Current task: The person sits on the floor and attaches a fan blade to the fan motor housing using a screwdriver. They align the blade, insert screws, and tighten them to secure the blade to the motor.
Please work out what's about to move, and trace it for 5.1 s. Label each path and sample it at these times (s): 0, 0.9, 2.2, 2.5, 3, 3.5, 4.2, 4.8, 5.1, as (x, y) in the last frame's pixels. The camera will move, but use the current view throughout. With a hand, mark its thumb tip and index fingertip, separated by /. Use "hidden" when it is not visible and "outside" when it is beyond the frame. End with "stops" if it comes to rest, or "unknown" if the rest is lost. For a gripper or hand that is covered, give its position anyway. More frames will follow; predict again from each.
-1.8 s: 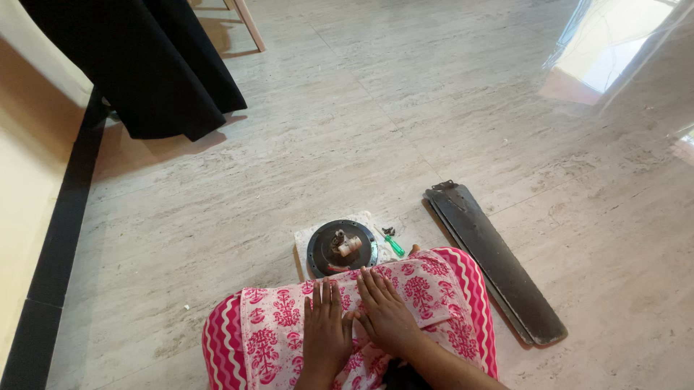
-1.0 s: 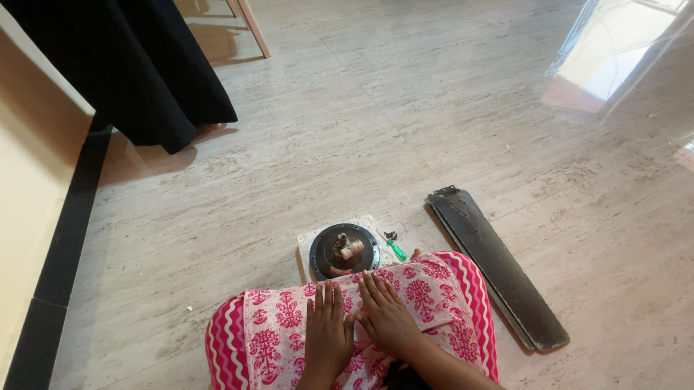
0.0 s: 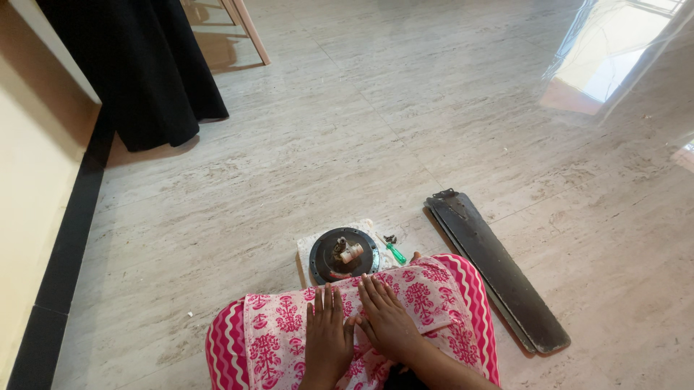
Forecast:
green-handled screwdriver: (394, 251) (394, 251) (394, 251) (394, 251) (385, 250) (387, 208) (395, 215) (399, 222) (397, 228)
left hand: (352, 316)/(335, 290) (355, 323)/(335, 296) (378, 372)/(370, 339) (377, 364)/(369, 334) (370, 347)/(369, 334) (371, 350)/(371, 335) (383, 364)/(385, 344) (394, 374)/(396, 351) (383, 363)/(384, 345)
right hand: (358, 317)/(362, 283) (374, 213)/(373, 203) (387, 247)/(397, 244) (389, 259)/(393, 255) (387, 262)/(393, 254) (394, 220)/(399, 218) (388, 220)/(399, 224) (393, 225)/(402, 230) (389, 233)/(398, 224)

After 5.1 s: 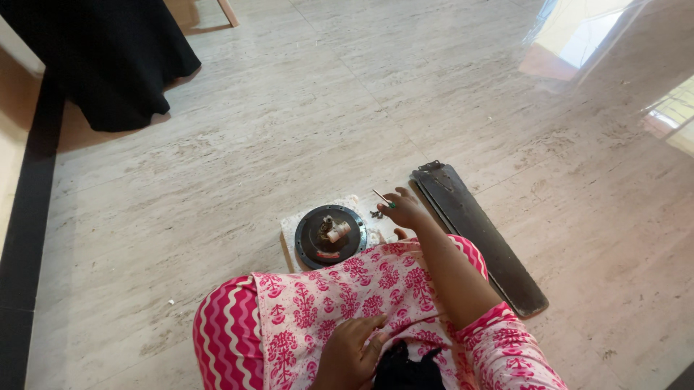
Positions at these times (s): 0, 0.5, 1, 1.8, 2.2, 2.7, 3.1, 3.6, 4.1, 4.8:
green-handled screwdriver: (390, 204) (427, 185) (480, 237) (480, 235) (489, 230) (514, 208) (445, 232) (420, 254) (368, 185) (372, 178)
dark brown fan blade: (480, 235) (480, 235) (466, 229) (467, 228) (474, 225) (496, 187) (379, 235) (334, 245) (337, 152) (358, 154)
left hand: (384, 338)/(383, 320) (376, 330)/(377, 315) (368, 324)/(369, 308) (365, 322)/(363, 304) (364, 312)/(363, 292) (341, 304)/(337, 278) (280, 307)/(282, 261) (244, 306)/(249, 296) (300, 213)/(302, 206) (321, 218)/(320, 217)
right hand: (378, 206)/(385, 197) (426, 189)/(432, 183) (459, 257)/(496, 224) (463, 255)/(493, 223) (471, 249)/(504, 221) (488, 222)/(530, 181) (438, 272)/(435, 190) (404, 260)/(388, 223) (353, 185)/(353, 172) (364, 187)/(371, 175)

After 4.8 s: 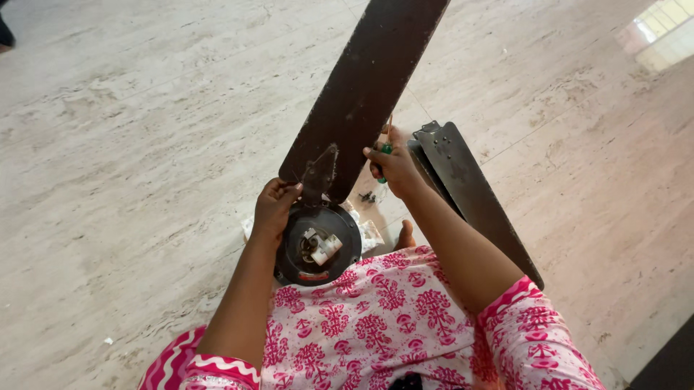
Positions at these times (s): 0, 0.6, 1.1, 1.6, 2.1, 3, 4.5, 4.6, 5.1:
green-handled screwdriver: (386, 148) (385, 146) (379, 145) (376, 142) (373, 143) (368, 146) (370, 142) (372, 141) (396, 148)
dark brown fan blade: (358, 87) (349, 101) (340, 110) (335, 114) (331, 116) (329, 119) stops
right hand: (368, 150)/(377, 128) (367, 145)/(377, 122) (361, 146)/(371, 123) (358, 146)/(367, 124) (356, 145)/(361, 124) (352, 146)/(359, 127) (353, 141)/(359, 128) (355, 140)/(362, 128) (382, 160)/(389, 162)

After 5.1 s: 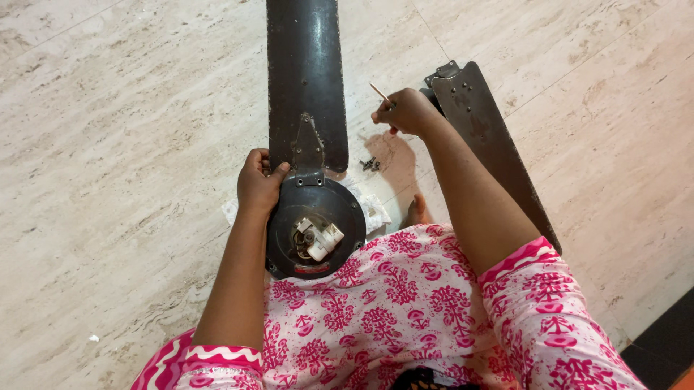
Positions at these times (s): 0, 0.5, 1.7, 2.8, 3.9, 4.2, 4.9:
green-handled screwdriver: (389, 104) (374, 137) (327, 156) (318, 175) (318, 173) (325, 169) (335, 160)
right hand: (374, 119)/(381, 121) (381, 166)/(386, 159) (323, 178)/(317, 171) (323, 183)/(319, 181) (318, 182)/(322, 177) (321, 177)/(317, 169) (342, 163)/(337, 159)

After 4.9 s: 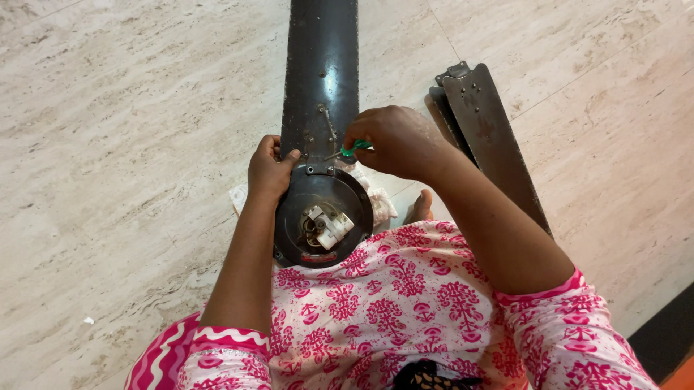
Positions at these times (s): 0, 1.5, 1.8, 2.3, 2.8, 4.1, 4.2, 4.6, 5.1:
green-handled screwdriver: (350, 151) (338, 160) hidden hidden hidden (331, 156) (330, 159) (335, 168) (392, 139)
right hand: (357, 154)/(352, 150) (342, 154)/(349, 160) (347, 168)/(341, 165) (336, 171)/(346, 160) (339, 175)/(341, 162) (325, 170)/(335, 161) (329, 172)/(334, 165) (336, 173)/(331, 170) (339, 173)/(335, 173)

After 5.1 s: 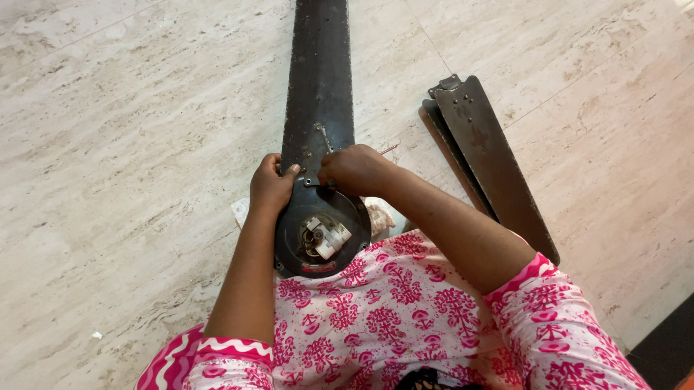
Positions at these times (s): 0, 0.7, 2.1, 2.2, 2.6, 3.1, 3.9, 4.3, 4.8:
green-handled screwdriver: (384, 152) (384, 152) (336, 163) (336, 162) (342, 154) (353, 137) (360, 145) (359, 152) (354, 163)
dark brown fan blade: (320, 85) (318, 85) (314, 88) (314, 87) (315, 84) (314, 81) (298, 79) (297, 80) (302, 88)
small dark screw: hidden hidden (327, 176) (327, 176) (330, 170) (330, 158) (318, 150) (315, 150) (318, 168)
left hand: (298, 167)/(285, 161) (314, 180)/(308, 175) (310, 189)/(311, 167) (313, 186)/(314, 168) (315, 175)/(315, 161) (310, 161)/(312, 149) (298, 148)/(295, 135) (295, 146)/(291, 134) (298, 169)/(299, 157)
right hand: (334, 185)/(331, 186) (334, 184)/(327, 183) (332, 174)/(329, 172) (331, 173)/(330, 171) (333, 167)/(331, 165) (333, 153)/(331, 151) (330, 143)/(319, 135) (340, 150)/(321, 143) (345, 171)/(324, 166)

